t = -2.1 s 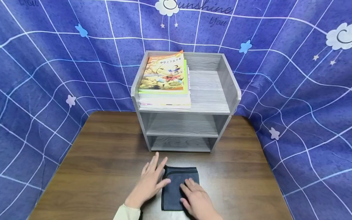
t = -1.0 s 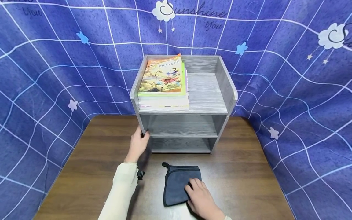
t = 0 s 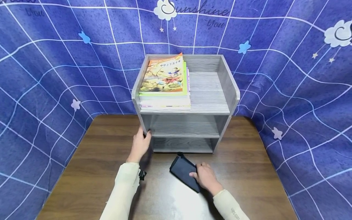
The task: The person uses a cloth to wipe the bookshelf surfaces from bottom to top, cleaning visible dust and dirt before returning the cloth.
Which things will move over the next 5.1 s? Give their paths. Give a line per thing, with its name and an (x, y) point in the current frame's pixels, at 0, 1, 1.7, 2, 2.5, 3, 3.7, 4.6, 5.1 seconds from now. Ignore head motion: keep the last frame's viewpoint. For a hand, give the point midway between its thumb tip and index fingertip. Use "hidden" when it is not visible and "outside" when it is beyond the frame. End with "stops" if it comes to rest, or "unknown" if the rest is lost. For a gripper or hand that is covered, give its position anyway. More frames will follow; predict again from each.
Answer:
dark gray cloth with pink lining: (186, 173) (198, 144) (204, 141) (204, 141) (204, 141) (204, 142) (189, 142) (170, 141) (163, 141)
right hand: (190, 172) (201, 147) (201, 145) (199, 144) (199, 146) (199, 147) (182, 149) (161, 151) (154, 151)

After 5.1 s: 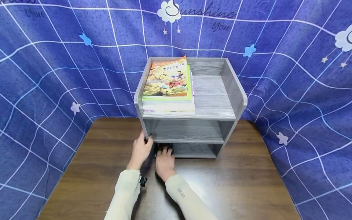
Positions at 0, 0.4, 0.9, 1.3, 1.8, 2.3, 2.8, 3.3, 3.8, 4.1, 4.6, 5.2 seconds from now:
dark gray cloth with pink lining: (164, 145) (171, 146) (194, 146) (210, 147) (203, 146) (197, 146) (205, 146) (198, 146) (190, 145) (184, 146) (199, 146) (198, 147)
right hand: (156, 156) (164, 153) (186, 155) (202, 151) (196, 151) (191, 153) (196, 152) (190, 155) (182, 154) (179, 158) (188, 156) (189, 158)

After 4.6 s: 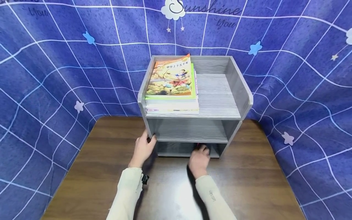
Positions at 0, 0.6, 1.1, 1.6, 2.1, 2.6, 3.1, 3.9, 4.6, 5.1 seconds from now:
dark gray cloth with pink lining: (202, 145) (202, 146) (179, 146) (207, 147) (165, 148) (161, 152) stops
right hand: (191, 156) (192, 157) (173, 156) (195, 156) (161, 152) (160, 146) (155, 147) (158, 146) stops

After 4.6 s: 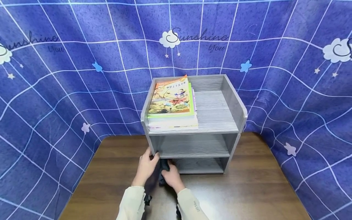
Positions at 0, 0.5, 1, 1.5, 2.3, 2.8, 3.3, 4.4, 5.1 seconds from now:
dark gray cloth with pink lining: (164, 169) (163, 168) (162, 168) (164, 169) (187, 165) (169, 166) (212, 165) (217, 165) (171, 167)
right hand: (162, 163) (161, 163) (159, 163) (162, 164) (186, 160) (167, 160) (207, 161) (212, 160) (173, 161)

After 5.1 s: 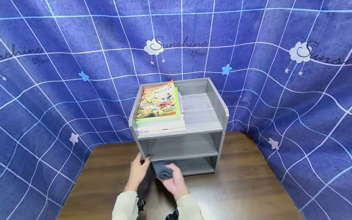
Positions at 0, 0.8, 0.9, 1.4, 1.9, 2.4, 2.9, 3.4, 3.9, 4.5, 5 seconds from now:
dark gray cloth with pink lining: (162, 169) (179, 167) (171, 168) (165, 169) (178, 167) (190, 166) (158, 171) (198, 166) (197, 170) (188, 187) (193, 190)
left hand: (146, 155) (145, 156) (146, 156) (145, 156) (145, 155) (145, 154) (145, 155) (145, 156) (145, 156) (144, 159) (194, 186)
right hand: (163, 164) (178, 163) (172, 163) (169, 164) unknown

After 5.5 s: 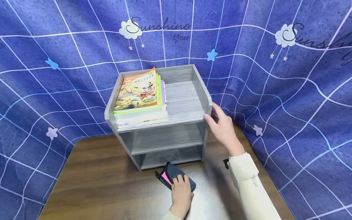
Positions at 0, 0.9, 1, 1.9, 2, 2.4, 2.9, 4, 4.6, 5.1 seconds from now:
dark gray cloth with pink lining: (177, 178) (198, 154) (201, 153) (199, 155) (201, 157) (199, 148) (199, 155) (198, 151) (198, 157) (198, 152)
left hand: (185, 185) (194, 152) (198, 150) (196, 155) (197, 156) (199, 150) (196, 157) (193, 153) (195, 160) (194, 152)

